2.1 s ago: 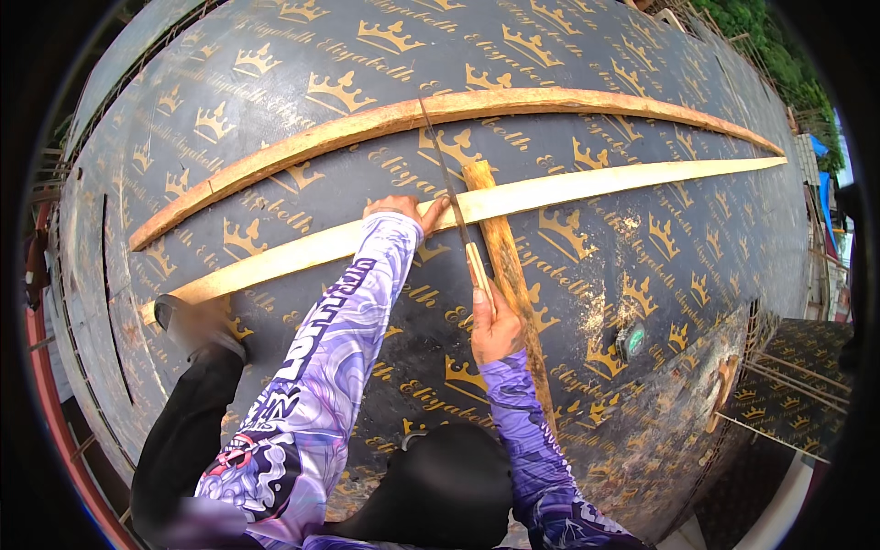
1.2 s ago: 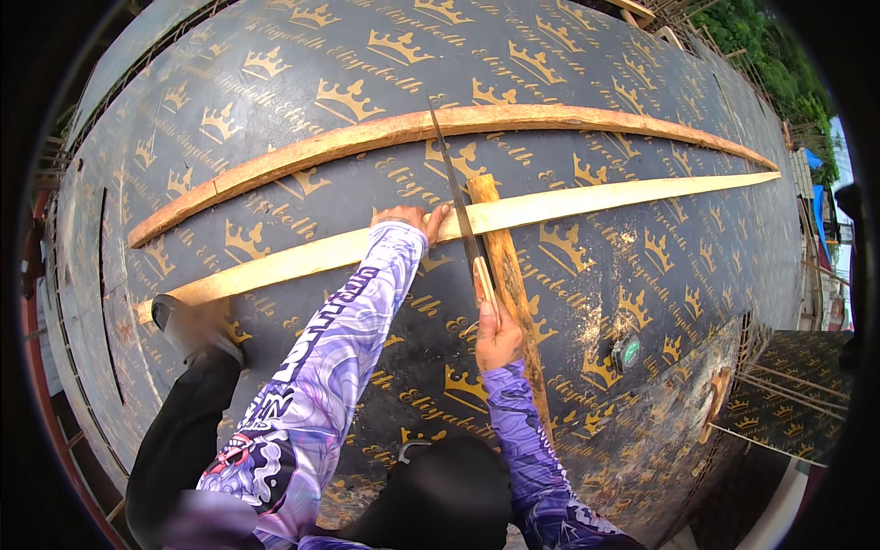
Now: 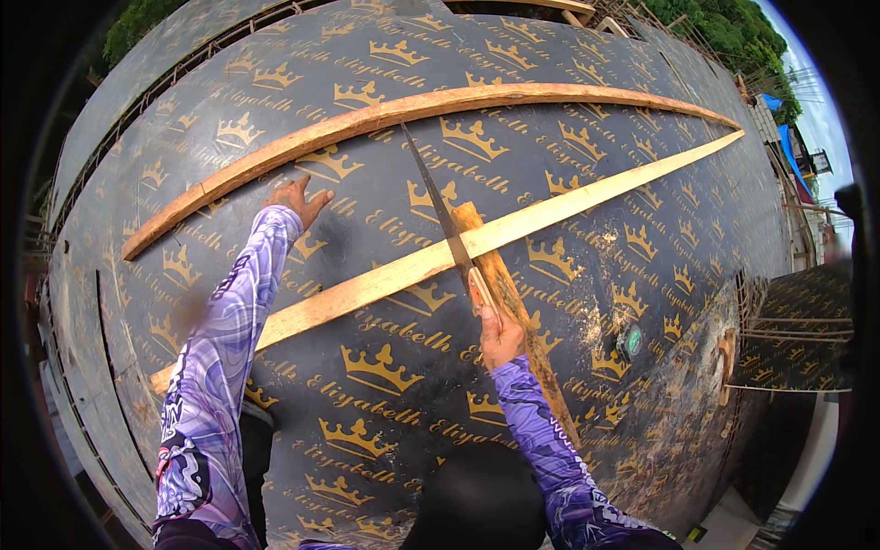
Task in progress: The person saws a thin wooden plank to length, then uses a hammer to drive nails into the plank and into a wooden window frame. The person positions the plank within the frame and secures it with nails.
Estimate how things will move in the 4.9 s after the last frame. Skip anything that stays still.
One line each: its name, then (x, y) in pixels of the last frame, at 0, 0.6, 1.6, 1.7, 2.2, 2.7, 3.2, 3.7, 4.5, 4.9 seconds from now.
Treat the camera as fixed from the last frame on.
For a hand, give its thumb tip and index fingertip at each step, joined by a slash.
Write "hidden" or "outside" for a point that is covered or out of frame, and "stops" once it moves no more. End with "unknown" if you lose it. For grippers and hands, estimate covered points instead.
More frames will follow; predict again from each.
hand saw with wooden handle: (451, 234) (463, 240) (477, 294) (485, 315) (479, 294) (467, 278) (474, 289) (470, 284) (469, 256) (504, 339)
pale thin wooden plank: (357, 291) (303, 324) (323, 332) (321, 335) (329, 331) (328, 332) (325, 332) (327, 331) (334, 327) (325, 334)
left hand: (331, 194)/(305, 176) (398, 307)/(369, 283) (399, 320)/(371, 295) (398, 321)/(370, 297) (406, 320)/(380, 294) (405, 320)/(378, 296) (404, 319)/(377, 295) (403, 318)/(376, 296) (408, 316)/(383, 292) (402, 318)/(376, 295)
right hand: (483, 310)/(485, 301) (494, 324)/(497, 312) (519, 370)/(521, 356) (528, 393)/(530, 377) (514, 366)/(518, 355) (502, 345)/(505, 337) (510, 357)/(512, 347) (507, 355)/(509, 346) (508, 338)/(511, 332) (549, 416)/(547, 403)

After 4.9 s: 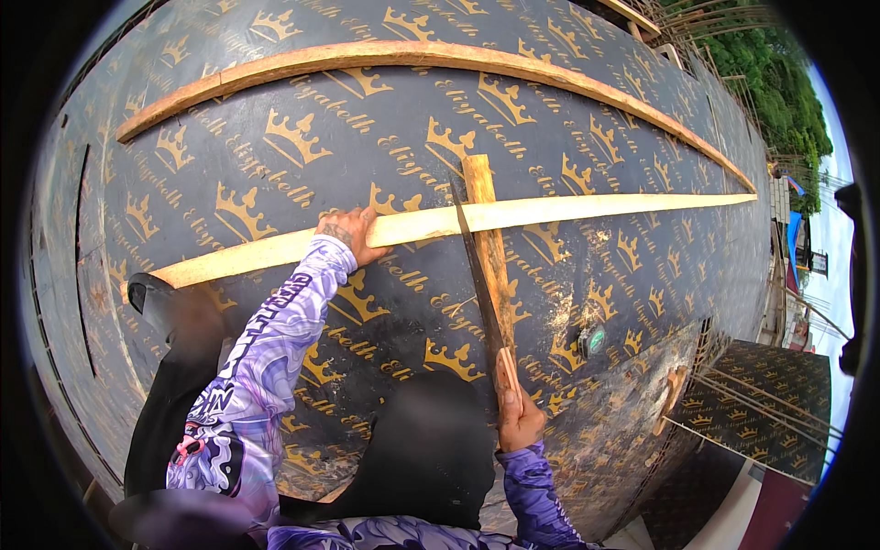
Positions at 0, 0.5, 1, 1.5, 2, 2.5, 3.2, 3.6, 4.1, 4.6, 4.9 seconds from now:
hand saw with wooden handle: (483, 296) (477, 276) (472, 252) (473, 227) (472, 225) (474, 212) (473, 314) (464, 260) (463, 272) (465, 305) (467, 213)
right hand: (507, 383)/(506, 371) (506, 365)/(505, 352) (492, 338)/(494, 331) (489, 304)/(492, 296) (485, 303)/(490, 295) (485, 279)/(493, 270) (491, 404)/(495, 387) (478, 337)/(483, 326) (483, 356)/(488, 340) (483, 392)/(489, 374) (476, 286)/(483, 278)

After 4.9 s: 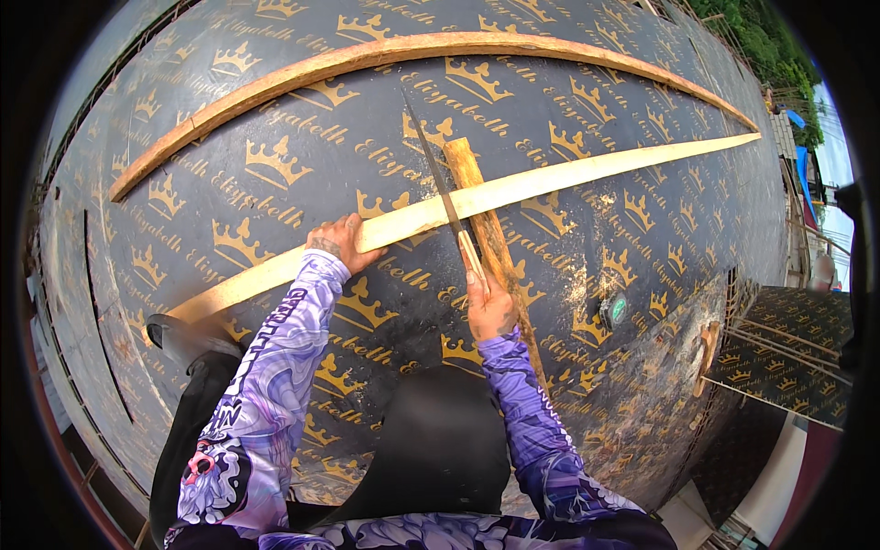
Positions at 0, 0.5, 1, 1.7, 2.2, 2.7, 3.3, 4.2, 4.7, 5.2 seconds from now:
hand saw with wooden handle: (448, 203) (446, 198) (452, 208) (476, 308) (482, 308) (449, 227) (447, 189) (464, 281) (446, 220) (446, 191)
right hand: (471, 276)/(478, 266) (472, 273)/(477, 265) (476, 284)/(482, 277) (508, 391)/(511, 374) (511, 389)/(515, 375) (480, 303)/(481, 293) (482, 302)/(487, 297) (497, 360)/(500, 347) (475, 303)/(479, 298) (465, 267)/(467, 259)

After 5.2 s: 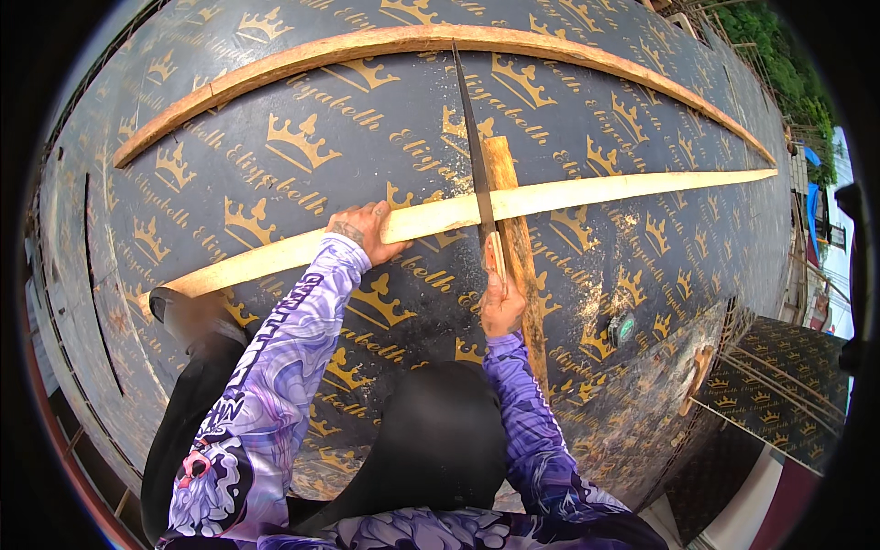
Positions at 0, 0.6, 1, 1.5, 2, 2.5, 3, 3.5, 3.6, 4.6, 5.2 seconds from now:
hand saw with wooden handle: (483, 197) (478, 200) (488, 222) (496, 290) (501, 325) (491, 300) (483, 268) (482, 217) (487, 278) (486, 234) (500, 311)
right hand: (493, 279)/(495, 269) (496, 296)/(497, 288) (503, 315)/(504, 311) (517, 376)/(521, 365) (522, 414)/(524, 403) (510, 385)/(513, 372) (504, 356)/(508, 344) (493, 308)/(495, 299) (513, 371)/(510, 363) (511, 319)/(508, 315) (528, 398)/(526, 389)

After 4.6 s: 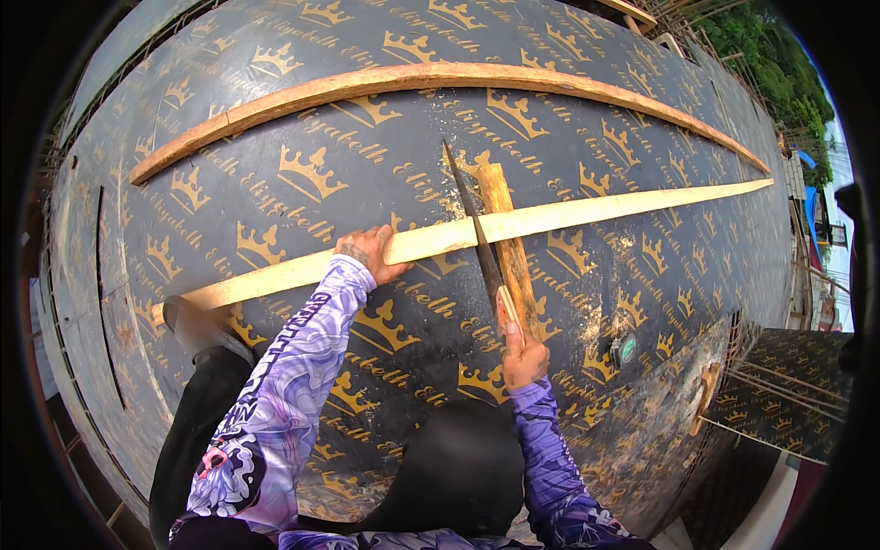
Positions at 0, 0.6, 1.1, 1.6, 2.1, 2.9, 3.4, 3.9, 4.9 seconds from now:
hand saw with wooden handle: (485, 254) (502, 328) (486, 300) (486, 286) (516, 339) (496, 315) (481, 242) (482, 250) (465, 240)
pale thin wooden plank: (320, 267) (310, 268) (307, 268) (320, 265) (319, 265) (307, 262) (319, 259) (316, 258) (284, 289)
left hand: (408, 265)/(383, 238) (404, 265)/(380, 238) (399, 266)/(375, 237) (407, 263)/(385, 230) (409, 264)/(386, 234) (397, 258)/(373, 229) (410, 256)/(385, 226) (403, 260)/(380, 225) (154, 384)/(134, 345)
right hand: (512, 334)/(510, 332) (532, 411)/(530, 403) (516, 382)/(515, 377) (502, 362)/(501, 352) (550, 428)/(544, 433) (527, 391)/(525, 390) (503, 320)/(500, 314) (498, 324)/(500, 328) (460, 281)/(466, 271)

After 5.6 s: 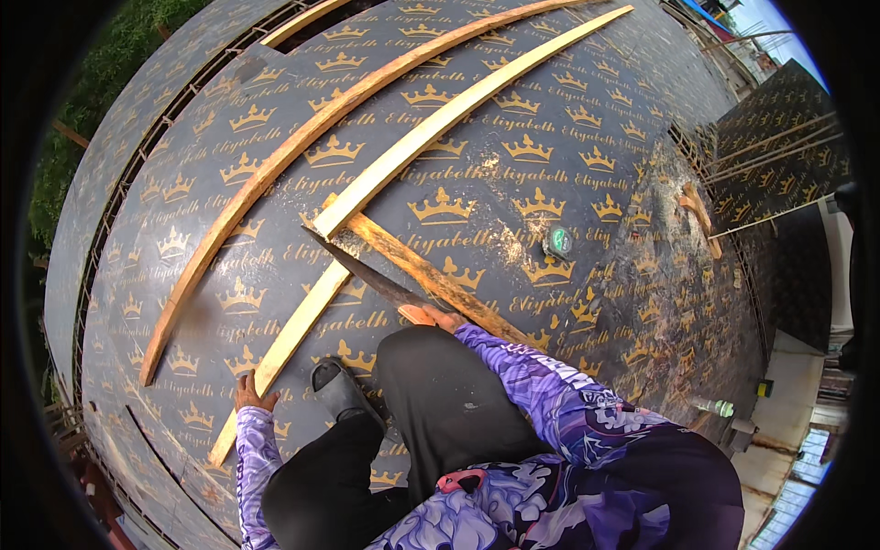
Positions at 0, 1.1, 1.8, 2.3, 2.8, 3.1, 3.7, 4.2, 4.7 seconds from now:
hand saw with wooden handle: (378, 283) (350, 356) (350, 356) hidden hidden hidden hidden hidden hidden
pale thin wooden plank: (289, 340) (190, 432) hidden hidden hidden outside outside outside outside
left hand: (273, 400)/(245, 372) (212, 475)/(188, 461) unknown
right hand: (418, 332)/(419, 300) (390, 374)/(403, 357) (235, 224)/(270, 217) (107, 412)/(129, 384) (192, 484)/(200, 446) (143, 532)/(145, 514) outside outside outside

